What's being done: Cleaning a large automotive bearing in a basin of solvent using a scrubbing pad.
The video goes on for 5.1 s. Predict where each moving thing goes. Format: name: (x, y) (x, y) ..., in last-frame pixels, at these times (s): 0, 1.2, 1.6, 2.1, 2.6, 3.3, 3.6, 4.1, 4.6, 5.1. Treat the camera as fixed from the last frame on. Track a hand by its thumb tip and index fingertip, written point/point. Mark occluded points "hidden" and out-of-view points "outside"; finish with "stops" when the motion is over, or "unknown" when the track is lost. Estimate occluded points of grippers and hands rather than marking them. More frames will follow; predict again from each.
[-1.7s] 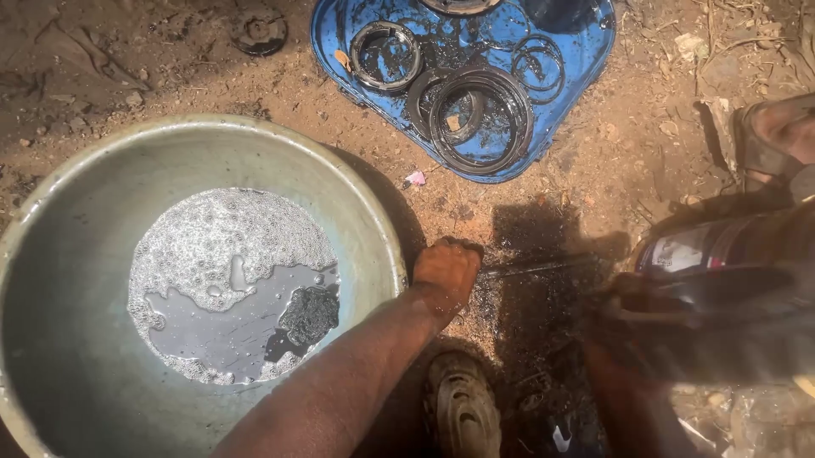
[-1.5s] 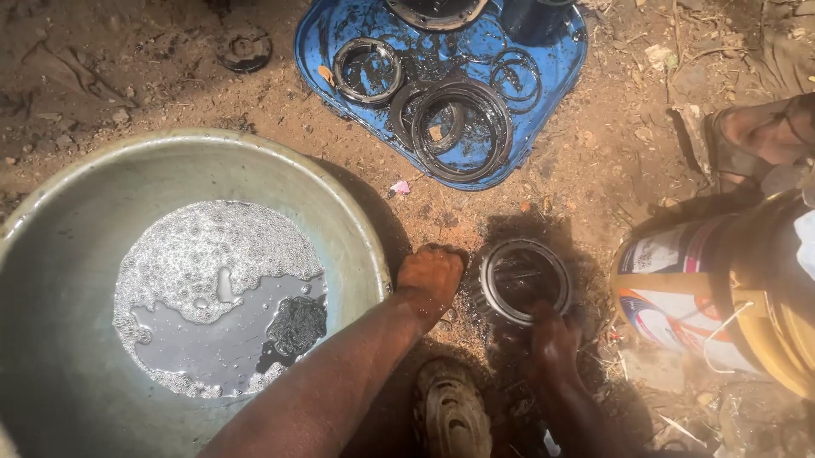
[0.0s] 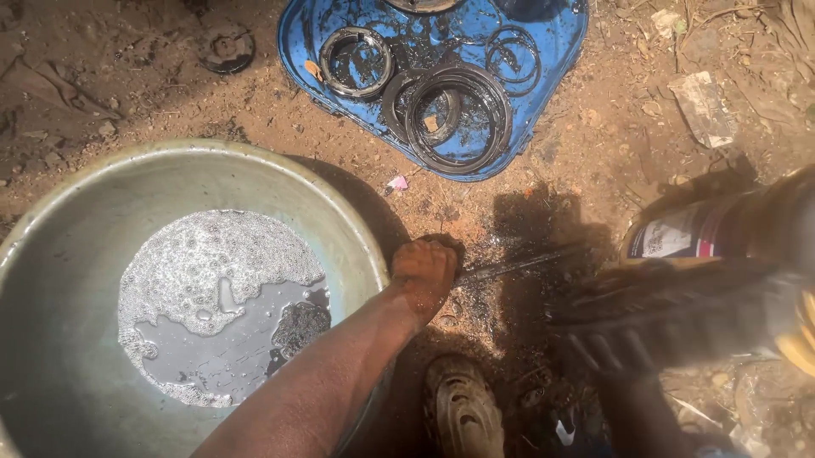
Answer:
large tapered roller bearing: (675, 318) (694, 236) (621, 267) (578, 258) (538, 251) (549, 251) (574, 266) (393, 255) (155, 324) (170, 304)
dark steel wool scrubbing pad: (302, 326) (302, 326) (302, 326) (302, 326) (302, 326) (302, 326) (302, 326) (302, 326) (286, 315) (270, 305)
left hand: (435, 275)/(434, 257) (425, 273)/(425, 249) (424, 281)/(418, 258) (418, 283)/(424, 248) (422, 287)/(419, 251) (435, 270)/(433, 243) (398, 258)/(377, 230) (7, 263)/(162, 246) outside/(117, 285) (164, 314)/(159, 286)
right hand: (559, 302)/(550, 307) (680, 260)/(653, 256) (551, 292)/(554, 281) (647, 246)/(633, 246) (573, 267)/(556, 272) (554, 286)/(562, 285) (555, 337)/(536, 305) (417, 276)/(417, 239) (190, 372)/(190, 331) (267, 334)/(281, 297)

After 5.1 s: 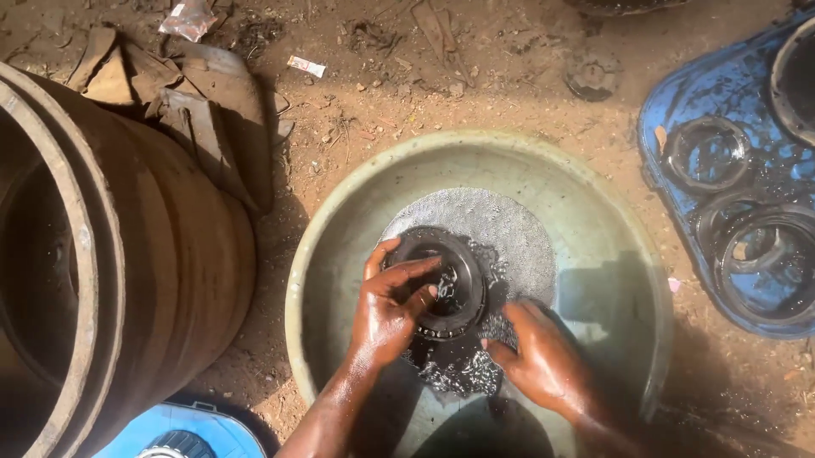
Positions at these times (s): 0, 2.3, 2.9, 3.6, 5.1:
large tapered roller bearing: (436, 282) (432, 320) (403, 300) (405, 309) (409, 279)
dark steel wool scrubbing pad: (499, 324) hidden (450, 351) (470, 332) (478, 336)
left hand: (433, 292)/(438, 264) (445, 316)/(464, 326) (410, 303)/(423, 293) (450, 333)/(458, 319) (415, 323)/(400, 280)
right hand: (484, 348)/(500, 316) (483, 365)/(472, 342) (445, 361)/(452, 328) (486, 339)/(486, 306) (471, 358)/(469, 318)

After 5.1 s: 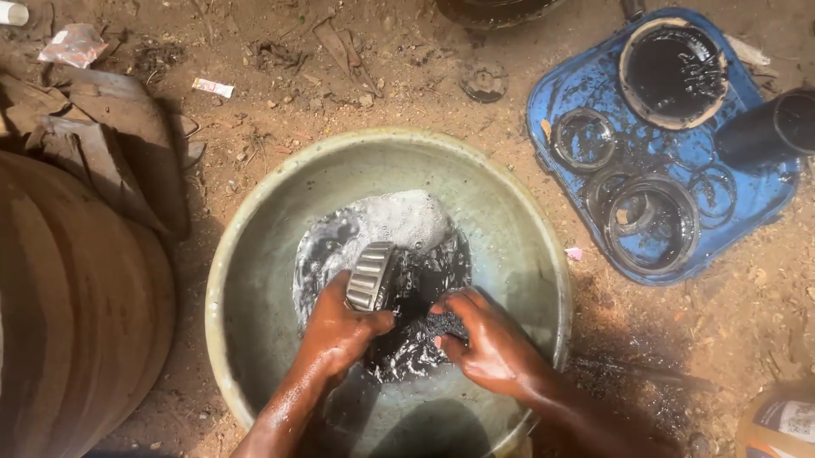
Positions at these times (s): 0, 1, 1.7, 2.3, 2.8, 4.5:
large tapered roller bearing: (379, 280) (372, 283) (387, 281) (411, 301) (389, 285) (395, 289)
dark steel wool scrubbing pad: (448, 324) (420, 254) (407, 326) (419, 381) (450, 266) (458, 295)
left hand: (390, 319)/(370, 282) (388, 329)/(368, 289) (360, 277)/(382, 288) (376, 272)/(405, 286) (353, 270)/(400, 281) (399, 315)/(386, 288)
right hand: (443, 346)/(437, 310) (438, 265)/(423, 238) (399, 321)/(404, 306) (411, 371)/(414, 357) (439, 328)/(440, 278) (460, 314)/(455, 284)

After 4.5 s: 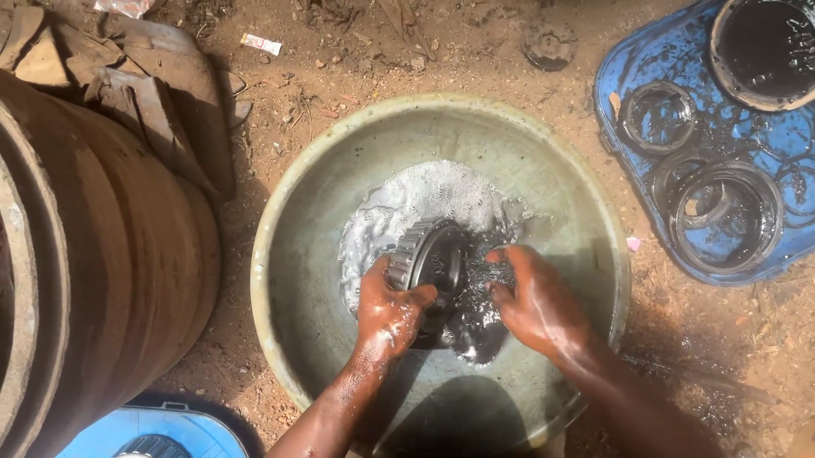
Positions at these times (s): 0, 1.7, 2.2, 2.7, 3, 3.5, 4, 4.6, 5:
large tapered roller bearing: (429, 263) hidden hidden (395, 288) (416, 277) (413, 298) (414, 266) (417, 281) (402, 270)
dark steel wool scrubbing pad: (492, 274) (479, 250) (510, 247) (487, 273) (472, 290) (428, 256) (476, 228) (464, 259) (458, 271)
right hand: (493, 293)/(489, 263) (477, 261)/(482, 238) (504, 291)/(505, 265) (490, 337)/(476, 303) (457, 308)/(465, 288) (424, 243)/(437, 239) (480, 268)/(473, 238) (482, 284)/(478, 266) (487, 301)/(482, 273)

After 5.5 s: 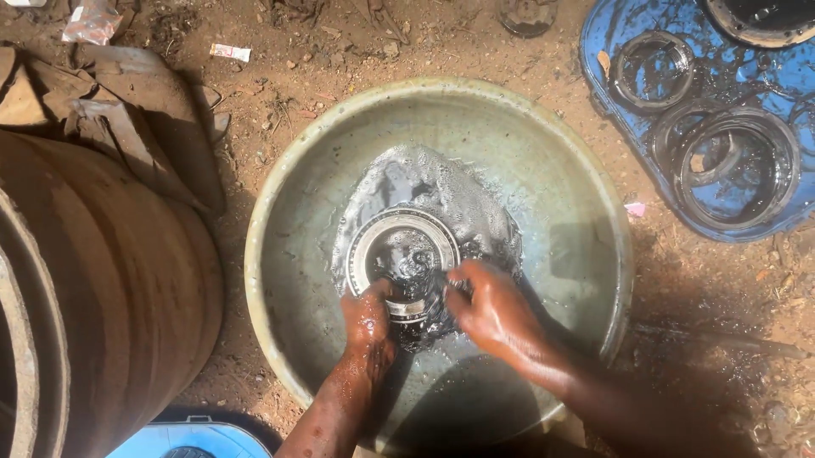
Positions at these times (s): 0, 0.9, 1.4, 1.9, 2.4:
large tapered roller bearing: (404, 263) (410, 270) (432, 264) (463, 281) (481, 274)
dark steel wool scrubbing pad: (453, 286) (492, 294) (482, 306) (454, 213) (518, 217)
left hand: (394, 286)/(391, 270) (396, 289)/(386, 272) (442, 304)/(415, 272) (471, 316)/(447, 276) (491, 322)/(464, 281)
right hand: (445, 298)/(451, 282) (495, 311)/(485, 282) (468, 330)/(474, 283) (470, 201)/(462, 186) (735, 270)/(735, 264)

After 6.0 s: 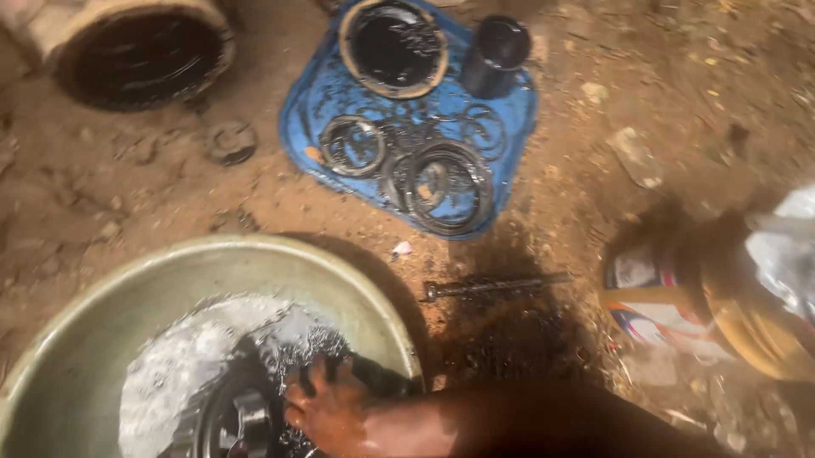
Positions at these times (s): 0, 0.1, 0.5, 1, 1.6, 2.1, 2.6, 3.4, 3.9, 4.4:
large tapered roller bearing: hidden (218, 448) outside outside outside (206, 445) outside (196, 445) (198, 424) (214, 418)
dark steel wool scrubbing pad: hidden hidden outside (273, 428) outside (234, 340) outside (284, 341) (223, 365) (127, 405)
right hand: (317, 446)/(299, 418) outside/(306, 455) (293, 454)/(258, 453) (296, 456)/(277, 443) outside (219, 384)/(210, 345) outside (290, 359)/(274, 334) (229, 370)/(219, 363) (139, 399)/(103, 410)

